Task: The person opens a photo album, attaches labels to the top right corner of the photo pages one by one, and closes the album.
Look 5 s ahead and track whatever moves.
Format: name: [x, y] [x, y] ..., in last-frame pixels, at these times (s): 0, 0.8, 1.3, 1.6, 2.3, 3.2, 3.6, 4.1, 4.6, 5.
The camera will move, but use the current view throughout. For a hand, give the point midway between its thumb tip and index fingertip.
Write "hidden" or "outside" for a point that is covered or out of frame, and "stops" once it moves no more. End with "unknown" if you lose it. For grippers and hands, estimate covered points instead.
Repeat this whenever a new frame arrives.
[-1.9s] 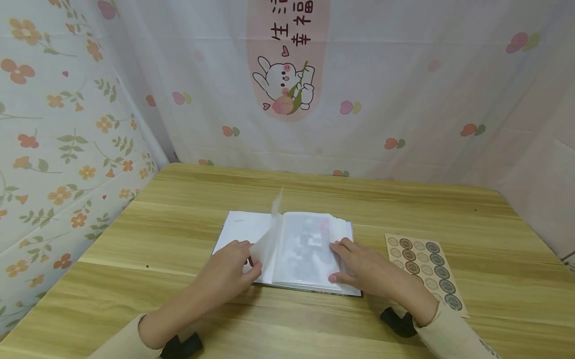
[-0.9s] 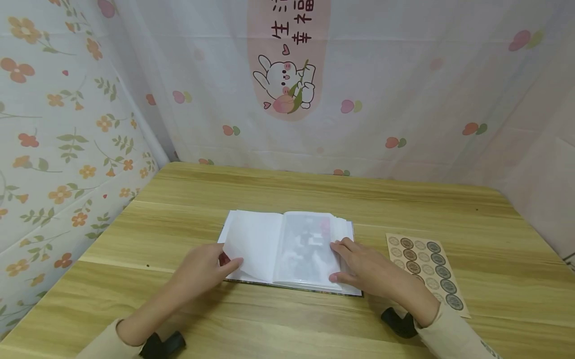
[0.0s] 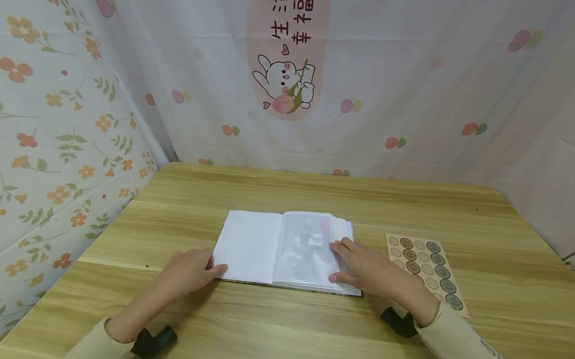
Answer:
left hand: [219, 272] [242, 263] [285, 265] [301, 272] [309, 277] [308, 277] [310, 277] [310, 275] stops

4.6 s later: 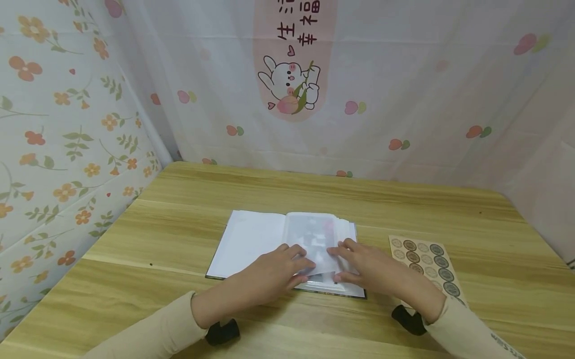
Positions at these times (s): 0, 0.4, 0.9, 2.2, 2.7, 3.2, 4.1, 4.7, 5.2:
left hand: [313, 275] [310, 275] [299, 274] [255, 262] [233, 257] [222, 269] [239, 262] [292, 261] [305, 273]

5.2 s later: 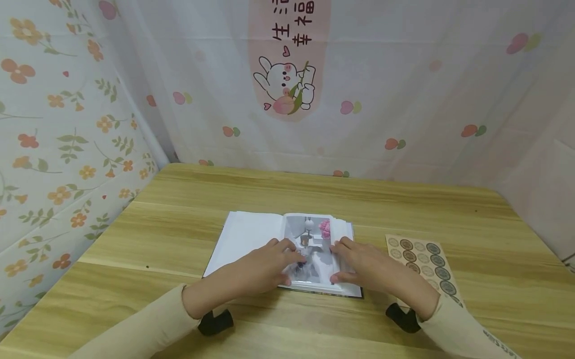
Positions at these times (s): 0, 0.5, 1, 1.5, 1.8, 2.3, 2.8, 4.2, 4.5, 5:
right hand: [334, 266] [333, 265] [335, 263] [366, 243] [389, 244] [396, 245] stops

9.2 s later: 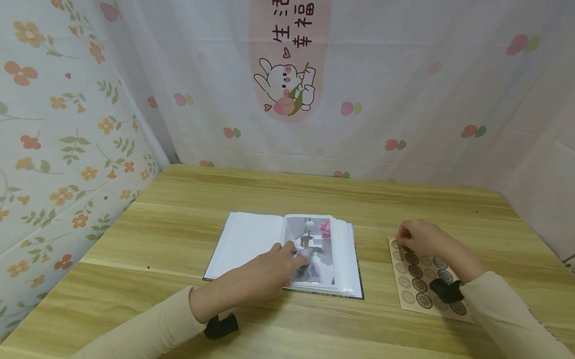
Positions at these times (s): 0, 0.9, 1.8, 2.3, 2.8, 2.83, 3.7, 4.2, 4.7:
round tan sticker: [395, 243] [394, 242] [370, 222] [340, 219] [325, 219] stops
right hand: [403, 243] [402, 243] [381, 222] [347, 218] [333, 215] [333, 215] [330, 215] [328, 218] [327, 220]

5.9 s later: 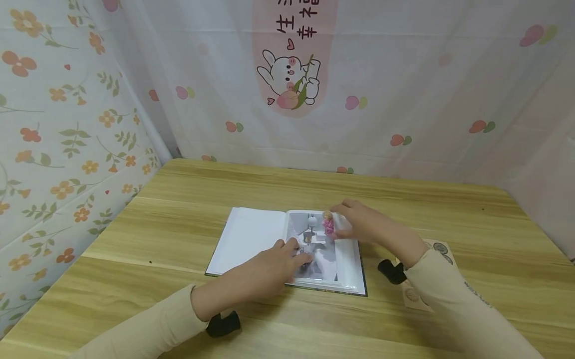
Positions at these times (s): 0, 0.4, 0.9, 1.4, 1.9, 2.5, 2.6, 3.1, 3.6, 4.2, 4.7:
right hand: [335, 224] [339, 247] [337, 265] [336, 267] [335, 268] [334, 268] [334, 268] [332, 267] [332, 267] [336, 252] [337, 252]

